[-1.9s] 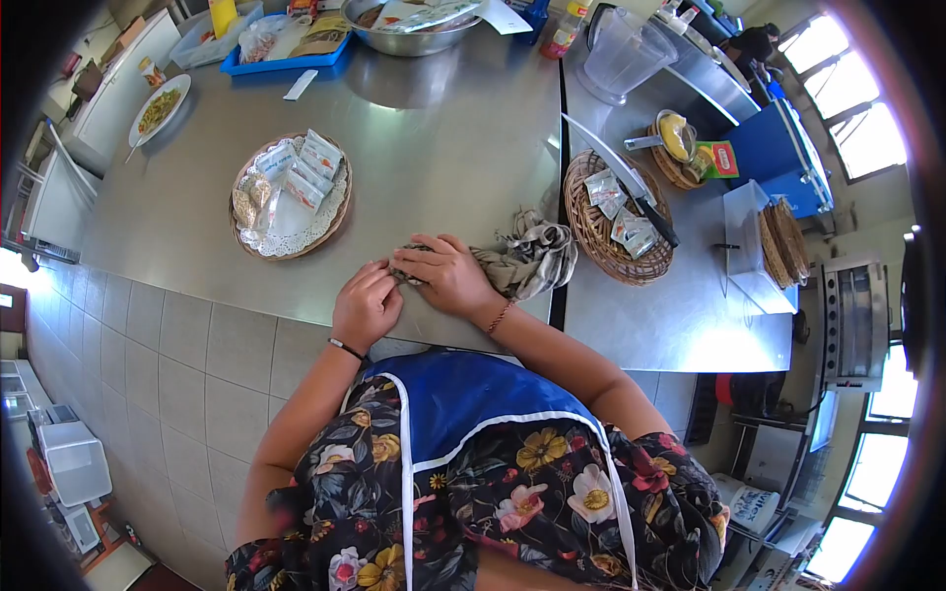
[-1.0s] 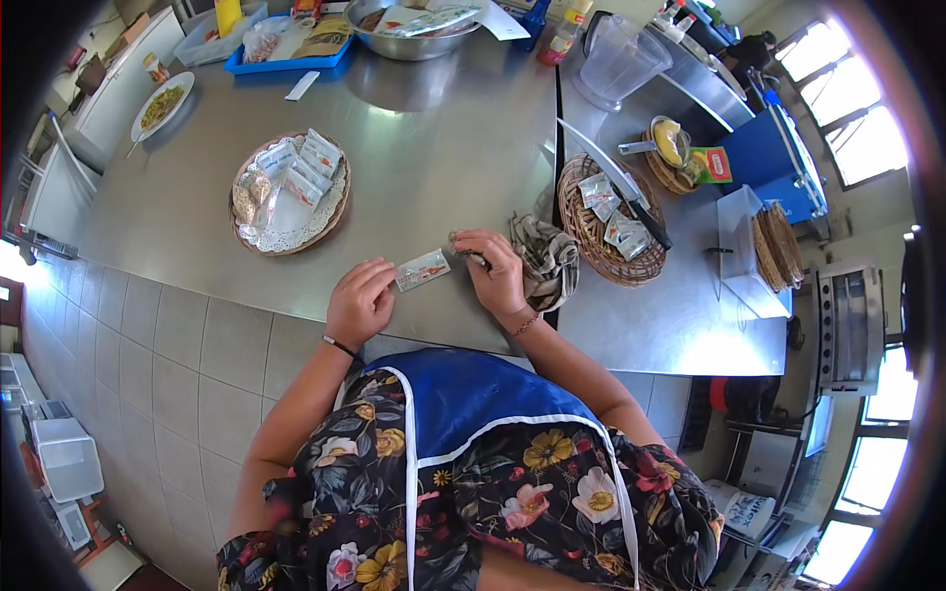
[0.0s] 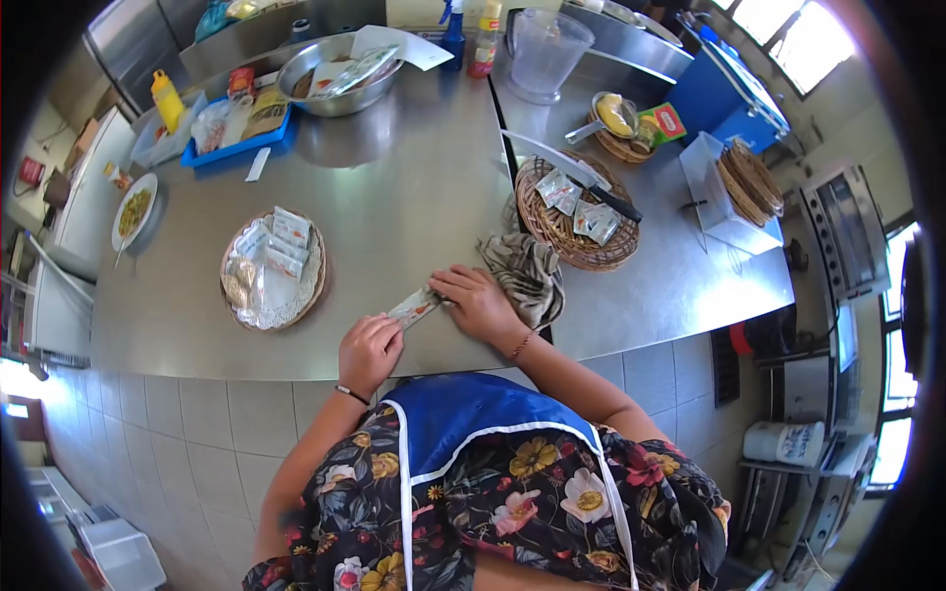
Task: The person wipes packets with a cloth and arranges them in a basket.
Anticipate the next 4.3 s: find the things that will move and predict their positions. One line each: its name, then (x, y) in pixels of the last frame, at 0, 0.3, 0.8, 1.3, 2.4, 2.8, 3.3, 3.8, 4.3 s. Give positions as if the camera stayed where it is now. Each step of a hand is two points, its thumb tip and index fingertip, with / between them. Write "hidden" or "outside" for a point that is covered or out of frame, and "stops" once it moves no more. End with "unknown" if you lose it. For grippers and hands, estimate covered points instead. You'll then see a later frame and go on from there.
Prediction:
checkered cloth: (522, 276) (527, 277) (526, 276) (524, 274) (509, 270) (494, 275) (493, 271) (491, 274) (496, 281)
small white sauce packet: (414, 307) (406, 301) (392, 272) (390, 269) (392, 273) (393, 265) (394, 266) (395, 267) hidden
left hand: (399, 332)/(397, 327) (385, 315)/(386, 314) (375, 283)/(379, 274) (374, 310)/(379, 289) (379, 317)/(385, 293) (377, 319)/(384, 297) (378, 314)/(384, 292) (378, 313)/(383, 295) (372, 320)/(379, 304)
right hand: (452, 306)/(434, 282) (475, 310)/(455, 285) (473, 307)/(455, 282) (472, 305)/(456, 278) (410, 265)/(400, 245) (383, 294)/(370, 268) (392, 292)/(382, 264) (393, 302)/(383, 281) (400, 304)/(380, 284)

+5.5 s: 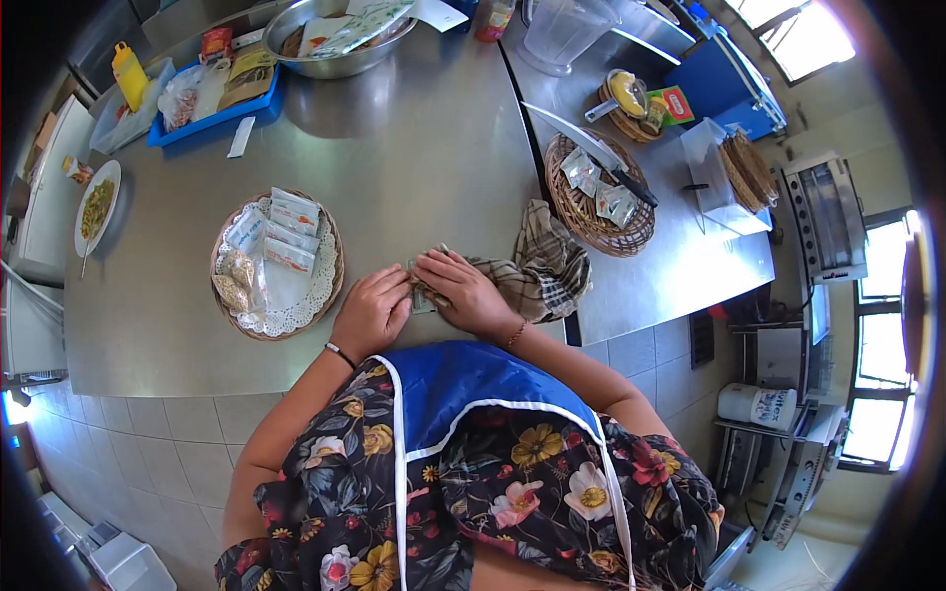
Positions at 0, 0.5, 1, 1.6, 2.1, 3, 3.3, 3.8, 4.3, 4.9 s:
checkered cloth: (540, 272) (547, 273) (542, 267) (556, 265) (558, 261) (555, 262) (560, 266) (545, 266) (550, 263) (540, 271)
small white sauce packet: (420, 290) (415, 293) (412, 302) (417, 286) (436, 294) (423, 297) (413, 307) (410, 310) (413, 319) (354, 294)
left hand: (404, 302)/(412, 281) (421, 317)/(416, 281) (414, 320)/(410, 284) (400, 303)/(399, 291) (437, 330)/(430, 314) (409, 315)/(402, 301) (401, 315)/(394, 308) (400, 315)/(391, 311) (394, 329)/(390, 322) (304, 329)/(293, 304)
right hand: (435, 293)/(416, 272) (450, 300)/(435, 285) (429, 302)/(415, 268) (497, 302)/(475, 292) (489, 281)/(474, 262) (490, 284)/(471, 269) (464, 309)/(445, 288) (439, 329)/(418, 291) (453, 312)/(435, 262) (372, 298)/(373, 284)

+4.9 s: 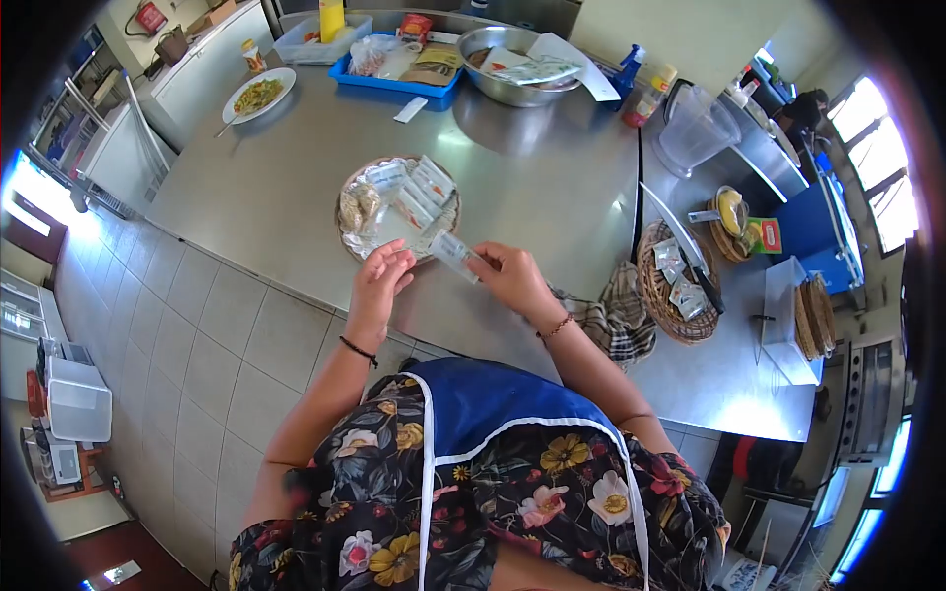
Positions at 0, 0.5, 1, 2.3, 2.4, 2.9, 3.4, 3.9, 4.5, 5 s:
checkered cloth: (612, 319) (612, 319) (612, 319) (612, 319) (612, 319) (612, 319) (612, 319) (612, 319) (579, 320) (650, 334)
small white sauce packet: (455, 256) (408, 207) (384, 208) (410, 208) (410, 217) (400, 216) (405, 209) stops
left hand: (402, 260)/(401, 241) (369, 214)/(389, 216) (379, 215)/(391, 208) (377, 215)/(378, 197) (380, 218)/(380, 194) (398, 236)/(400, 227) (385, 216)/(400, 218) (391, 205)/(404, 212) (425, 235)/(426, 208) (551, 327)/(551, 297)
right hand: (468, 265)/(473, 258) (413, 214)/(427, 210) (389, 234)/(390, 222) (427, 217)/(433, 215) (428, 218)/(433, 214) (409, 224)/(416, 222) (407, 214)/(415, 210) (480, 227)/(488, 221) (585, 307)/(589, 306) (687, 310)/(687, 300)

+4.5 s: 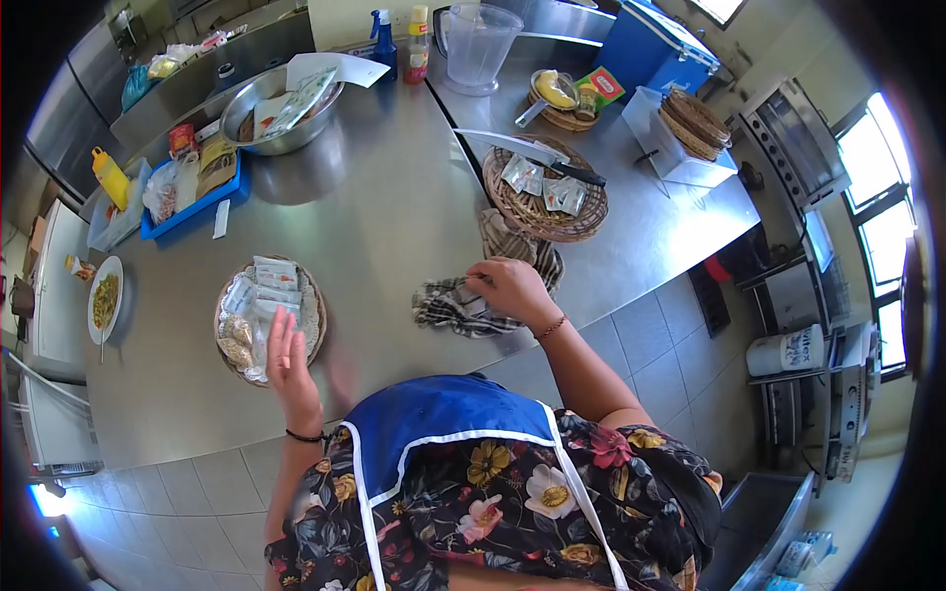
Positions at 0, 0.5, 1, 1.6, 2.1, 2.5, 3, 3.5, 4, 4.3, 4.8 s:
checkered cloth: (476, 295) (544, 266) (544, 266) (544, 266) (544, 266) (544, 266) (535, 269) (523, 265) (476, 287) (488, 272) (505, 266)
small white sauce packet: (560, 198) (566, 193) (570, 184) (579, 200) (554, 281) (528, 298) (468, 308) (401, 312) (389, 306) (389, 315) (391, 303)
left hand: (295, 335)/(281, 309) (456, 322)/(438, 296) unknown
right hand: (473, 281)/(476, 275) (570, 208)/(563, 199) (560, 201)/(556, 198) (581, 184)/(579, 181) (542, 277)/(539, 268) (524, 311)/(524, 300) (479, 331)/(465, 302) (494, 303)/(489, 295) (395, 347)/(375, 327) (402, 297)/(390, 279) (422, 289)/(410, 270)

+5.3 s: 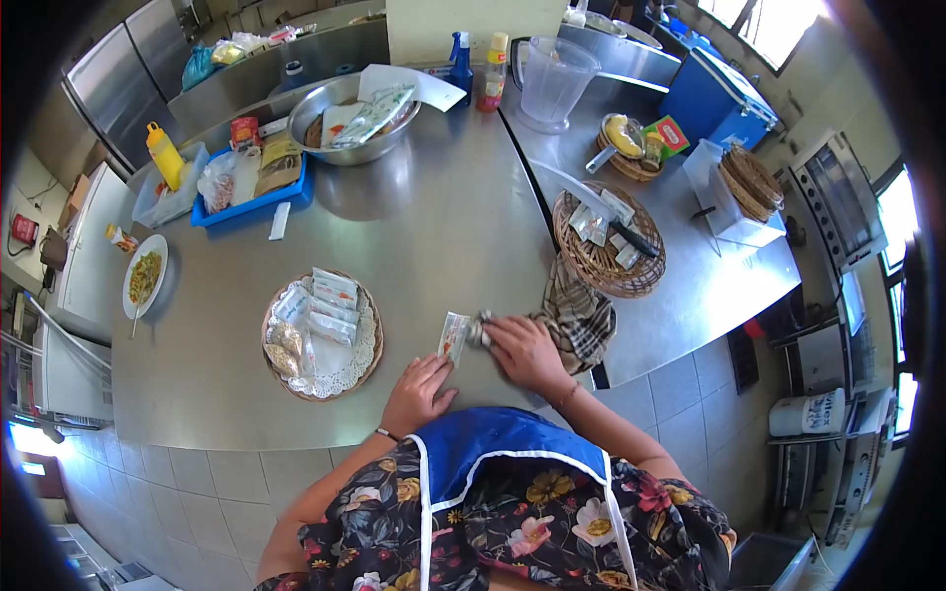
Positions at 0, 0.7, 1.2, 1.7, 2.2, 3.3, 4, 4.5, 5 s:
checkered cloth: (571, 319) (575, 326) (574, 328) (549, 337) (563, 329) (550, 338) (550, 338) (550, 338) (554, 322)
small white sauce packet: (452, 338) (455, 361) (451, 365) (453, 355) (448, 362) (457, 357) (477, 331) (465, 352) (454, 346)
left hand: (453, 394)/(448, 364) (439, 383)/(440, 375) (438, 382)/(433, 368) (446, 411)/(441, 388) (446, 407)/(443, 382) (454, 365)/(453, 339) (471, 345)/(476, 340) (471, 374)/(467, 364) (468, 374)/(467, 370)
right hand: (495, 350)/(489, 328) (501, 375)/(495, 352) (502, 374)/(497, 351) (449, 400)/(435, 374) (464, 362)/(455, 346) (867, 458)/(836, 486) (874, 369)/(852, 396) (847, 336)/(825, 363) (520, 360)/(509, 352)

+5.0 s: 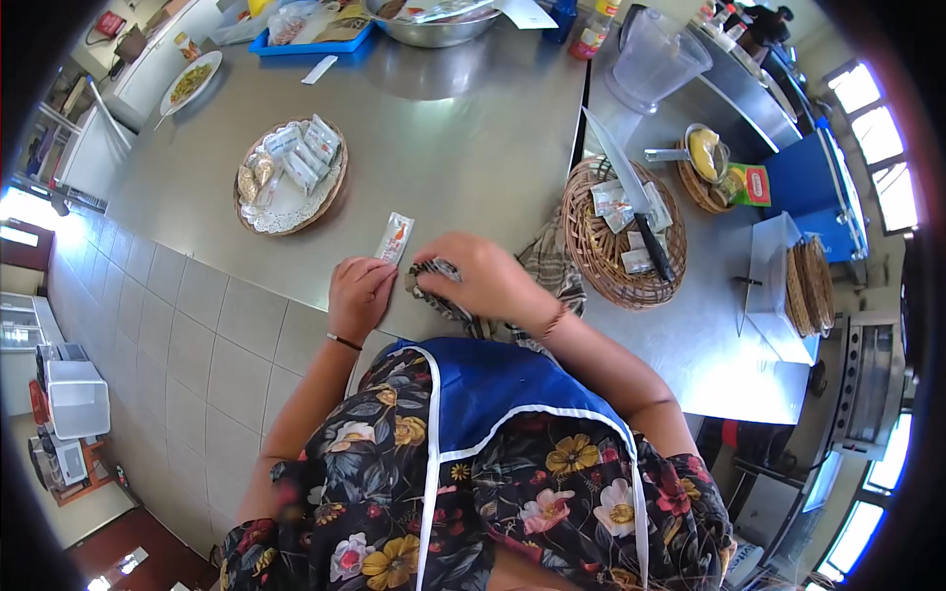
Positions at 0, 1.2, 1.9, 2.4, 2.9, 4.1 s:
checkered cloth: (520, 281) (526, 263) (528, 267) (532, 269) (544, 265) (537, 268)
left hand: (393, 276)/(392, 269) (387, 270)/(387, 266) (385, 269)/(380, 267) (387, 268)/(384, 266) (394, 274)/(391, 267) (369, 258)/(369, 260)
right hand: (426, 277)/(423, 264) (423, 226)/(410, 212) (411, 271)/(391, 250) (428, 269)/(405, 246) (465, 216)/(454, 197) (435, 252)/(419, 219)

